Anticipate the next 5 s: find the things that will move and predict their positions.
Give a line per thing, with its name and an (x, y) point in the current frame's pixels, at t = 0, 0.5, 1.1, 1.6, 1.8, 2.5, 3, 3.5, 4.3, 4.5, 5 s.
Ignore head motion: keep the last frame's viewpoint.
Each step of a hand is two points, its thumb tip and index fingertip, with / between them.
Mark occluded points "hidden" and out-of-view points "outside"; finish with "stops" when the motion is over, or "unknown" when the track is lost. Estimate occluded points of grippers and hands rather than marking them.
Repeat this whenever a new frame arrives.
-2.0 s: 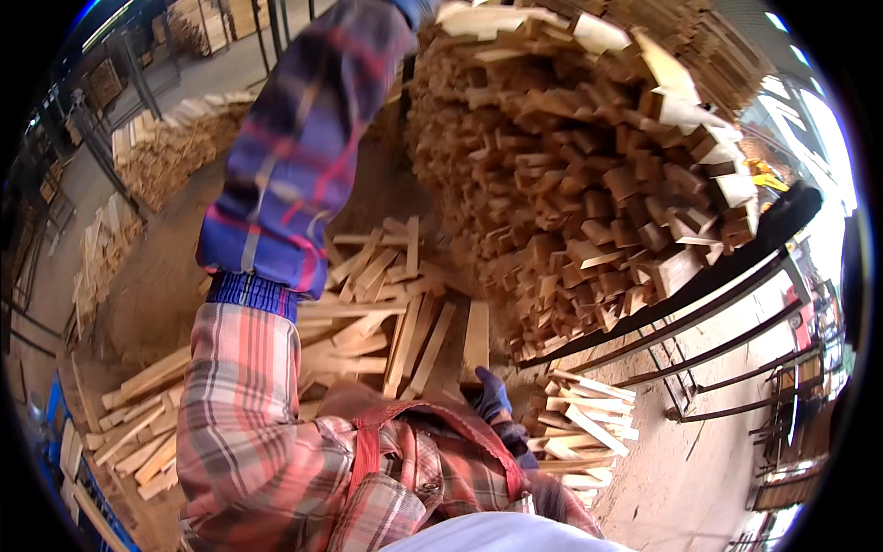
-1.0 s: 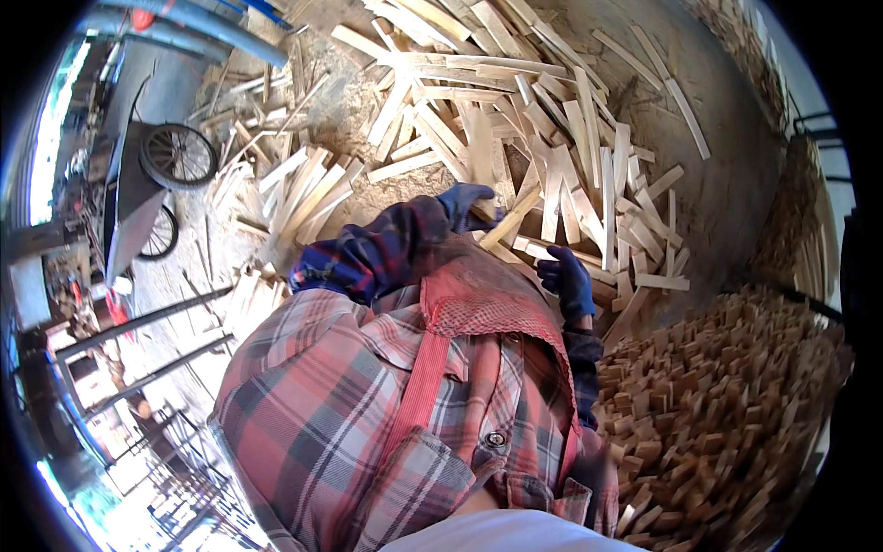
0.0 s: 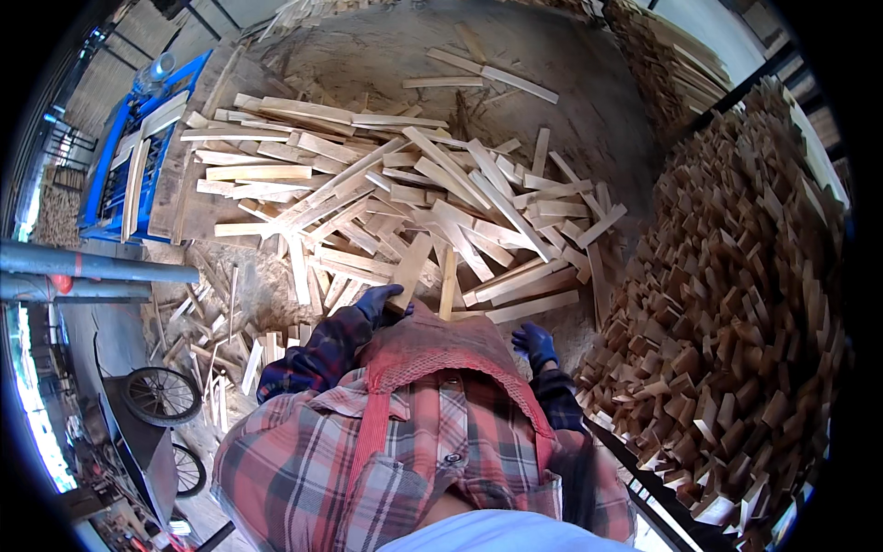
short wooden plank: (410, 272) (468, 246) hidden hidden hidden hidden hidden hidden hidden hidden hidden
pair of pale wooden planks: (513, 280) (513, 280) (513, 280) (513, 280) (498, 271) (491, 284) (497, 273) (416, 280) (419, 276) (411, 272) (395, 267)
wide tan wooden plank: hidden hidden hidden hidden hidden hidden hidden hidden (435, 257) (422, 296) (423, 297)
left hand: (395, 286)/(401, 294) (471, 237)/(470, 246) (496, 240)/(493, 249) (449, 293)/(447, 296) (475, 284)/(474, 285) (477, 299)/(474, 299) (459, 288)/(447, 294) (386, 285)/(373, 299) (400, 301)/(401, 317) (394, 297)/(397, 315) (384, 293)/(397, 313)
right hand: (523, 322)/(517, 324) (514, 369)/(506, 370) (482, 401)/(475, 401) (491, 309)/(488, 314) (488, 288)/(491, 297) (512, 307)/(518, 317) (507, 323)/(501, 326) (479, 315)/(482, 324) (469, 258)/(463, 261) (458, 275)/(453, 276) (424, 287)/(419, 297)

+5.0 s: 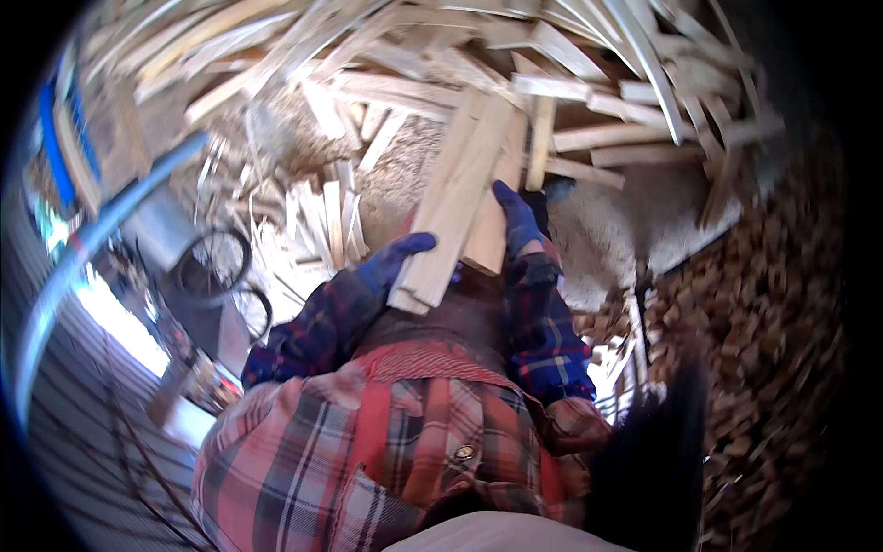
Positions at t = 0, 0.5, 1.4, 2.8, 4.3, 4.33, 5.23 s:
pair of pale wooden planks: (453, 200) (344, 308) (255, 315) (323, 288) hidden hidden hidden
bundle of wooden planks: hidden hidden hidden hidden (572, 126) (582, 135) (550, 149)
flat wooden slat: hidden hidden hidden hidden (568, 91) (572, 104) (553, 66)
left hand: (433, 237)/(456, 251) (398, 279)/(428, 276) (283, 275)/(307, 259) (433, 243)/(437, 226) (529, 84)/(541, 70) (525, 102)/(535, 83) (514, 100)/(515, 75)
right hand: (503, 182)/(492, 186) (506, 230)/(518, 218) (243, 228)/(246, 215) (688, 176)/(658, 164) (554, 115)/(546, 125) (567, 127)/(557, 133) (551, 144)/(531, 144)

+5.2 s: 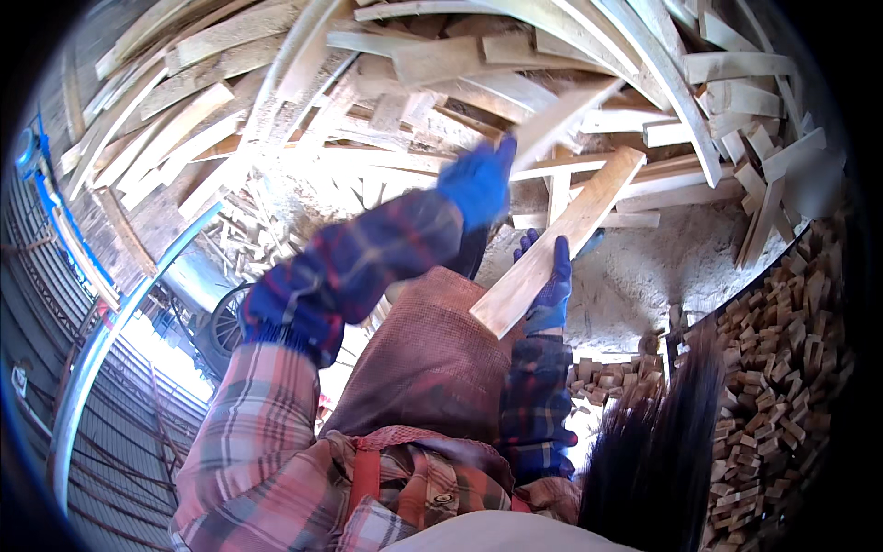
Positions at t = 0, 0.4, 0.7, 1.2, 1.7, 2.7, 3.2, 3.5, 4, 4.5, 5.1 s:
bundle of wooden planks: (559, 241) (530, 198) (538, 201) (530, 196) (482, 213) (642, 282) hidden hidden hidden hidden hidden
bundle of thin wooden slats: hidden hidden hidden hidden hidden hidden hidden outside outside (589, 115) (659, 227)
narrow wooden slat: hidden hidden hidden hidden hidden hidden hidden hidden hidden (576, 39) (554, 33)
left hand: (506, 188)/(504, 148) (499, 78)/(510, 52) outside (493, 30)/(529, 7) (464, 242)/(481, 252) (660, 246)/(661, 235) (761, 202)/(739, 148) (591, 208)/(569, 191) (455, 6)/(448, 5) (550, 107)/(528, 111) (495, 61)/(505, 37)
right hand: (558, 242)/(537, 231) (533, 227)/(505, 214) (523, 240)/(502, 224) (520, 227)/(493, 214) (475, 252)/(503, 233) (635, 413)/(646, 318) unknown

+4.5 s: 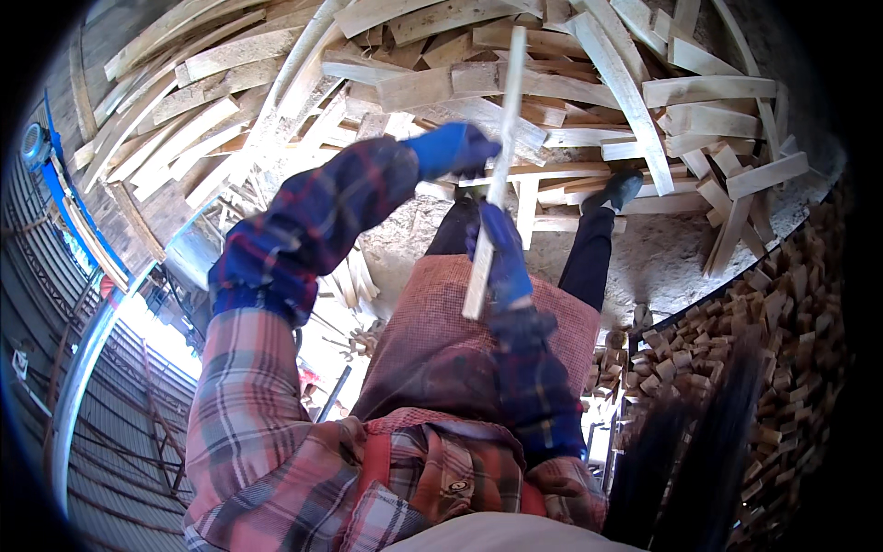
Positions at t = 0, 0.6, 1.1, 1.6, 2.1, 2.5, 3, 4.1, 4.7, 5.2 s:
bundle of thin wooden slats: (498, 172) (579, 246) (488, 271) (486, 287) (575, 283) (548, 239) (633, 264) (474, 336) hidden hidden
narrow wooden slat: (531, 80) (518, 67) (290, 325) hidden hidden hidden hidden hidden hidden hidden
left hand: (497, 143)/(484, 141) (468, 87)/(479, 66) (282, 372)/(273, 358) (405, 123)/(386, 87) (486, 177)/(486, 145) (493, 269)/(482, 262) outside (479, 321)/(483, 291) (672, 319)/(625, 215) (507, 247)/(489, 221)
right hand: (492, 215)/(483, 204) (565, 291)/(564, 282) (514, 269)/(505, 271) (509, 298)/(506, 292) (562, 301)/(549, 293) (519, 248)/(514, 240) (590, 332)/(579, 308) (484, 297)/(451, 296) unknown

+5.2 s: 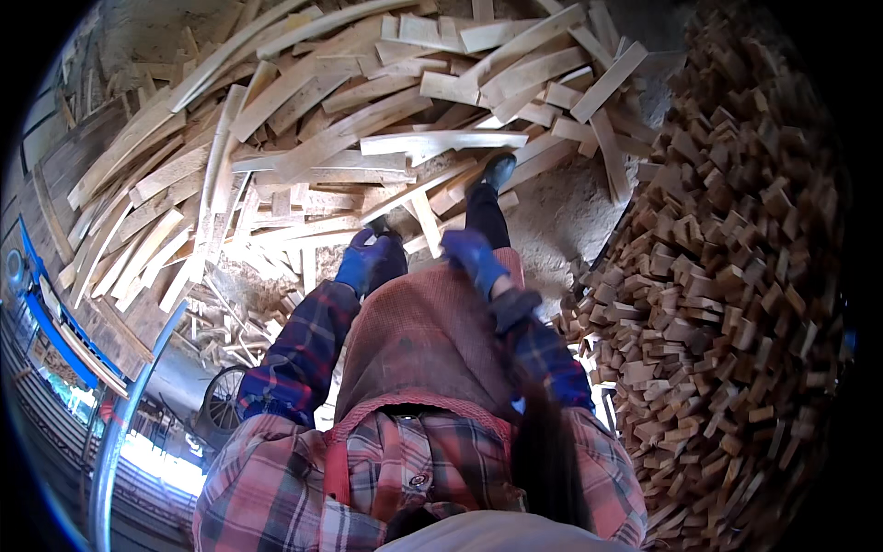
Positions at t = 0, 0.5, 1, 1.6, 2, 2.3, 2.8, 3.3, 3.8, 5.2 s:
stack of pale wooden planks: (533, 77) (549, 77) (550, 80) (537, 94) (438, 161) (406, 146) (423, 143) (433, 150) (426, 152) (256, 397)
long wooden plank: hidden hidden hidden hidden hidden hidden hidden hidden (509, 41) (183, 274)
left hand: (390, 239)/(379, 229) (487, 200)/(487, 201) (516, 96)/(507, 99) (514, 130)/(510, 133) (422, 237)/(411, 234) (419, 215)/(415, 212) (404, 209)/(409, 202) (432, 228)/(417, 212) (433, 226)/(421, 213) (283, 368)/(298, 360)
right hand: (450, 237)/(448, 239) (517, 74)/(533, 83) (551, 95)/(549, 97) (491, 153)/(495, 146) (494, 27)/(517, 38) (496, 44)/(502, 55) (402, 232)/(433, 203) (479, 49)/(492, 33) (498, 77)/(516, 71) (182, 423)/(192, 415)

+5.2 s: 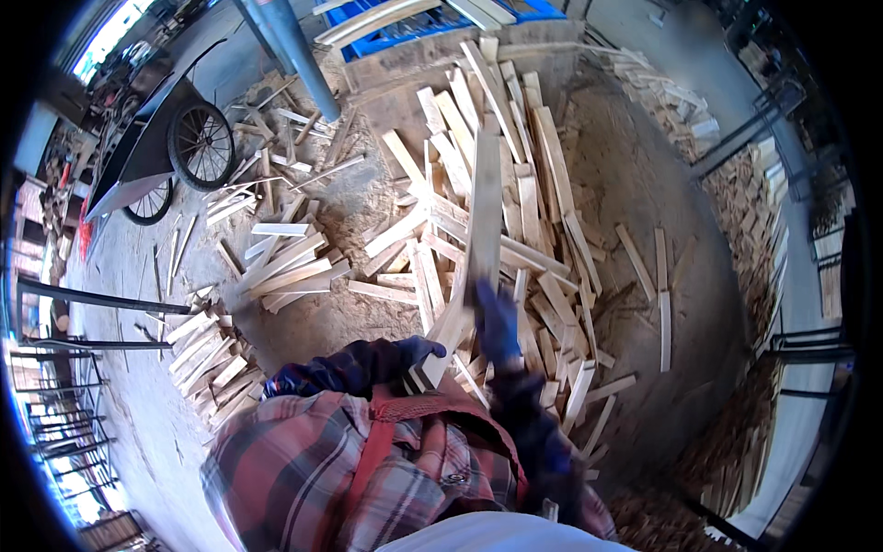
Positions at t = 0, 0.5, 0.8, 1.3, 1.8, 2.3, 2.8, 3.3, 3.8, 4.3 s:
stack of pale wooden planks: (444, 338) (465, 304) (574, 348) (667, 533) hidden (615, 461) hidden hidden hidden hidden
long wooden plank: (484, 221) (411, 5) (411, 5) hidden hidden hidden hidden hidden hidden hidden
left hand: (446, 352)/(442, 359) (459, 323)/(457, 329) (542, 368)/(544, 357) (619, 446)/(632, 423) (558, 423)/(553, 413) (630, 439)/(616, 439) (541, 409)/(534, 411) (547, 336)/(558, 323) (584, 376)/(601, 372) (543, 413)/(536, 397)
right hand: (483, 278)/(471, 282) (482, 256)/(482, 252) (571, 360)/(546, 345) (663, 539)/(667, 524) unknown

